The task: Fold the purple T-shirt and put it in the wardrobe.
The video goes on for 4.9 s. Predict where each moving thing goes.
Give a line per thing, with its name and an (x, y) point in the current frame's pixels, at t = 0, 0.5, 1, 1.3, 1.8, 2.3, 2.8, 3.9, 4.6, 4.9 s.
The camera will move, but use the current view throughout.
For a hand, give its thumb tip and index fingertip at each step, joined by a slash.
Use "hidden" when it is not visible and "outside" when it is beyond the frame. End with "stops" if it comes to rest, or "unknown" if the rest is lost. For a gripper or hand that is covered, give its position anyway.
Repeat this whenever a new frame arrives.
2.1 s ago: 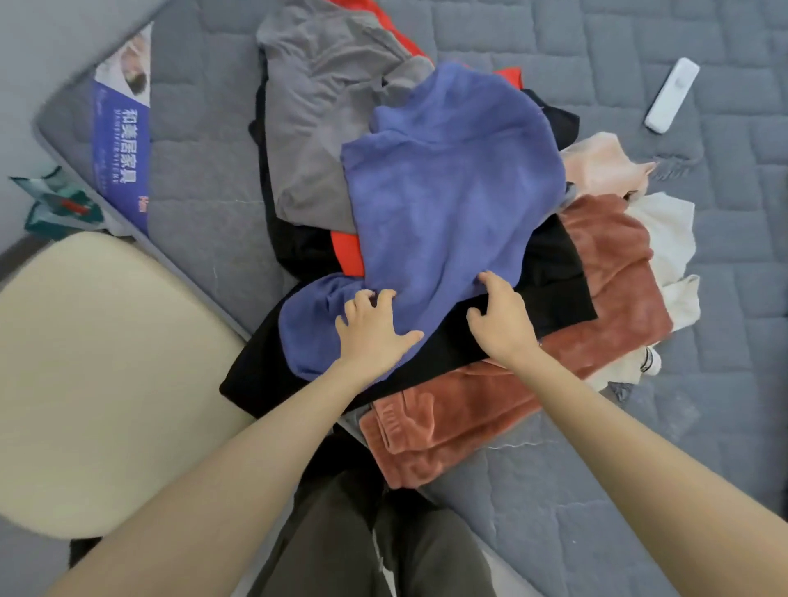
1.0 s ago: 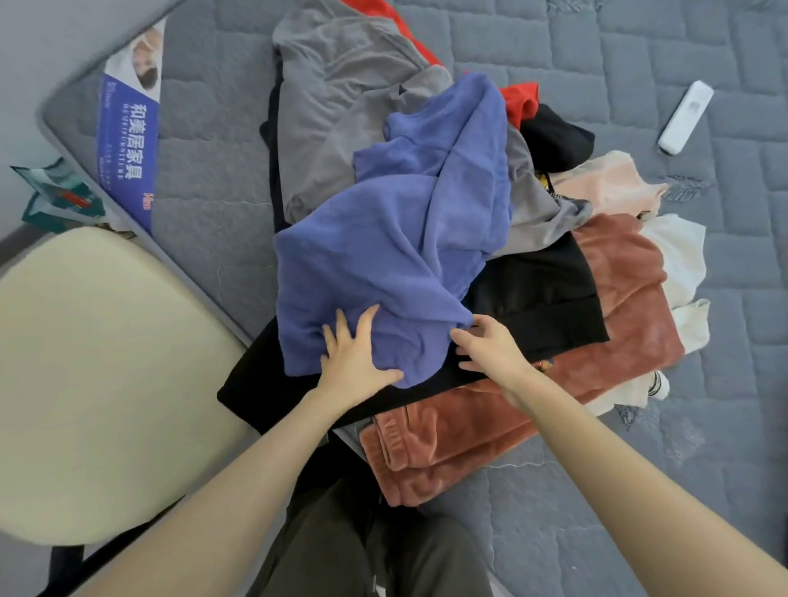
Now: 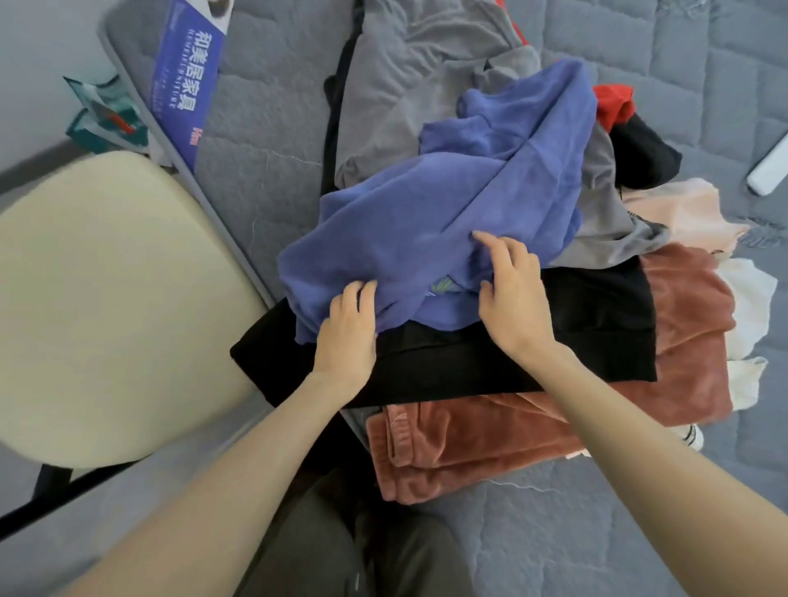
purple T-shirt: (443, 215) (440, 214) (382, 291) outside outside hidden hidden outside (116, 327) (127, 321)
left hand: (375, 329)/(370, 277) (333, 296)/(334, 295) (166, 369)/(186, 426) unknown
right hand: (496, 287)/(480, 232) (483, 285)/(457, 256) (393, 337)/(411, 264) (283, 475)/(272, 429) outside unknown

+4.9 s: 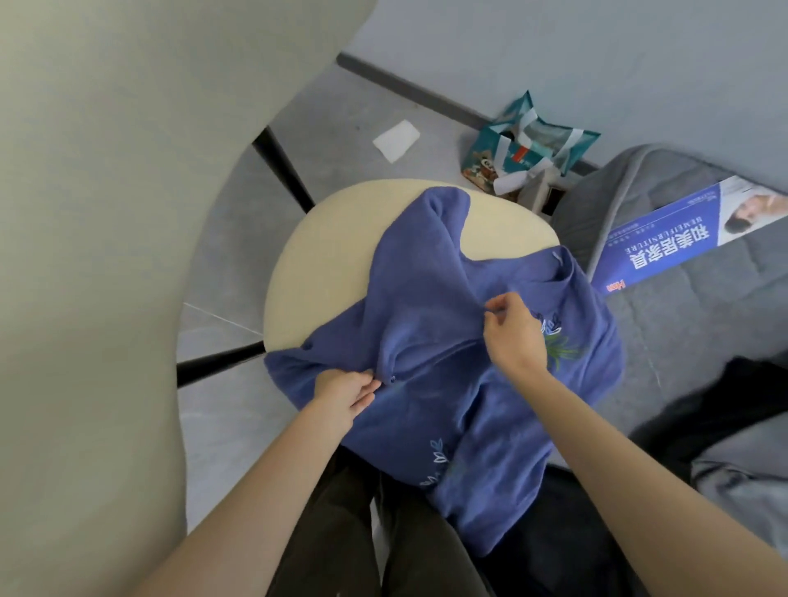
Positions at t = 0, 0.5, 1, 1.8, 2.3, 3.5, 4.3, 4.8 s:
purple T-shirt: (449, 369) (449, 364) (421, 340) (432, 349) (431, 344) (486, 360) (469, 365) (466, 367)
left hand: (374, 374)/(375, 371) (351, 328)/(338, 342) (303, 297)/(265, 318) (367, 328)/(354, 308) (557, 331)/(583, 309) (607, 377)/(633, 400) (590, 361)/(592, 360) (596, 398)/(584, 366)
right hand: (494, 314)/(489, 304) (418, 242)/(438, 231) (394, 229)/(401, 216) (460, 287)/(442, 267) (579, 382)/(586, 367) (593, 481)/(590, 470) (611, 457)/(604, 440) (555, 413)/(557, 419)

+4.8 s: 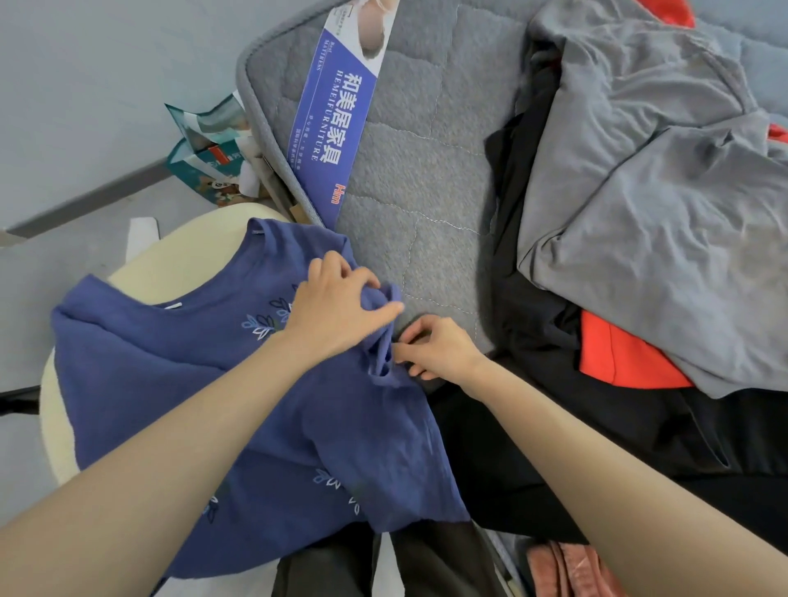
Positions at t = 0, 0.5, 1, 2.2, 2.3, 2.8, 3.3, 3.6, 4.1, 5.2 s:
purple T-shirt: (265, 406) (259, 406) (256, 409) (219, 441) (225, 432) (225, 421) (200, 414) (146, 362) (172, 424) (191, 409)
left hand: (399, 304)/(374, 286) (313, 293)/(338, 298) (248, 306)/(243, 298) (218, 399)/(192, 395) (191, 393)/(177, 377) (95, 349)/(32, 290) (82, 309)/(77, 307) outside (34, 416)/(40, 397) (43, 292)/(58, 275)
right hand: (392, 347)/(400, 348) (355, 341)/(376, 335) (366, 341)/(348, 338) (268, 309)/(264, 280) (290, 324)/(281, 302) (268, 268)/(278, 210) (234, 243)/(229, 223) (167, 109)/(170, 96) (261, 331)/(243, 323) (245, 213)/(226, 196)

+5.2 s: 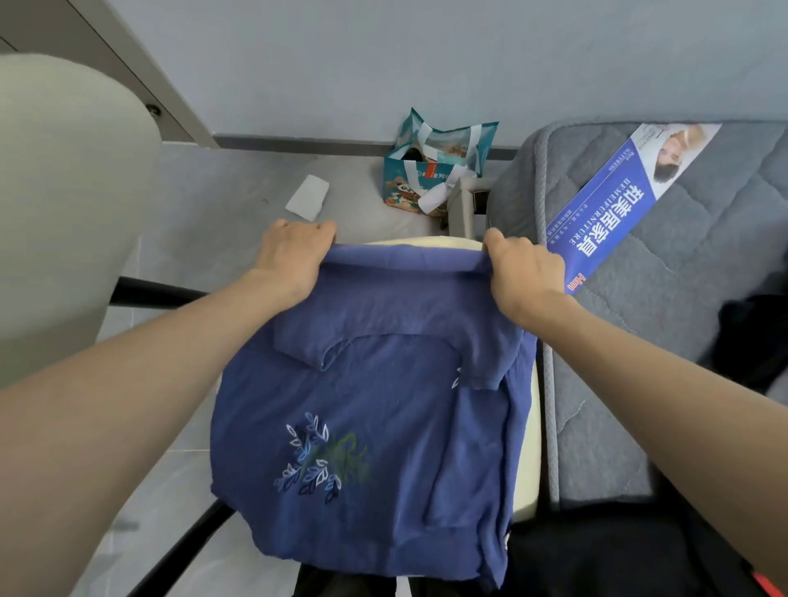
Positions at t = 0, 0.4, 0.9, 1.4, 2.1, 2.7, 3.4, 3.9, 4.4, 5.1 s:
purple T-shirt: (376, 406) (393, 379) (394, 408) (391, 424) (409, 441) (421, 439) (414, 377) (428, 354) (425, 403) (434, 404)
left hand: (310, 243)/(323, 233) (277, 292)/(314, 244) (289, 415)/(320, 347) (331, 426)/(325, 396) (383, 445)/(348, 417) (387, 428)/(377, 425) (334, 368)/(284, 283) (349, 449)/(364, 428) (383, 407)/(350, 396) (382, 441)/(368, 350)
right hand: (512, 268)/(499, 243) (523, 305)/(502, 279) (522, 453)/(504, 435) (443, 492)/(461, 465) (458, 429)/(449, 387) (442, 420)/(484, 411) (507, 372)/(510, 288) (520, 429)/(508, 404) (473, 395)/(509, 372) (481, 441)/(491, 333)

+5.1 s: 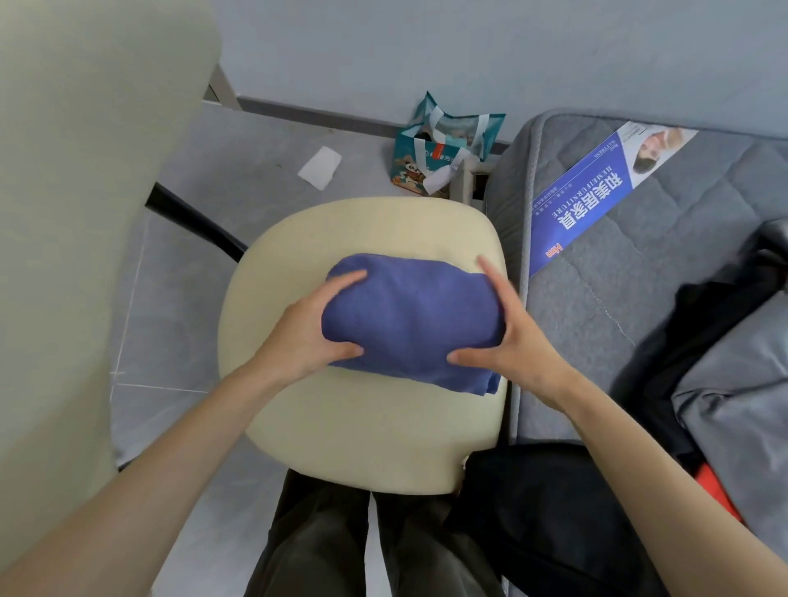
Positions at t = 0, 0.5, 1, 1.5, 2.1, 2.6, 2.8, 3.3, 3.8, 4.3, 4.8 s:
purple T-shirt: (415, 320) (414, 319) (396, 353) hidden hidden hidden hidden hidden hidden hidden hidden
left hand: (367, 347)/(365, 267) (347, 316)/(334, 306) (280, 304)/(300, 277) unknown
right hand: (452, 356)/(471, 265) (454, 326)/(460, 299) (498, 354)/(482, 301) unknown

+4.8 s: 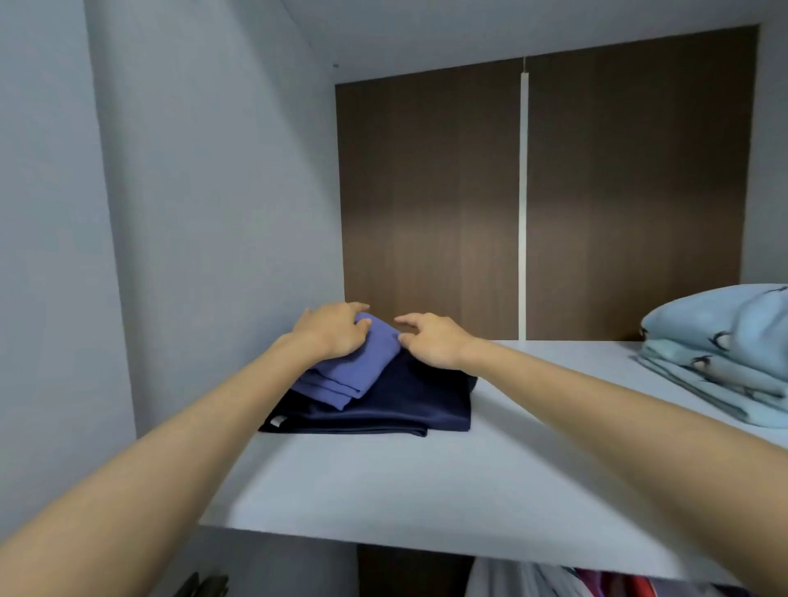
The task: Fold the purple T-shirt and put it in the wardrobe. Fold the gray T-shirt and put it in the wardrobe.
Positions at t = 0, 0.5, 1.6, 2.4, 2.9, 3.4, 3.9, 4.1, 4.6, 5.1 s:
purple T-shirt: (351, 363) (365, 392) hidden hidden hidden hidden hidden hidden hidden hidden
left hand: (367, 316)/(366, 303) (534, 398)/(516, 343) unknown
right hand: (402, 333)/(395, 317) (626, 387)/(587, 370) unknown

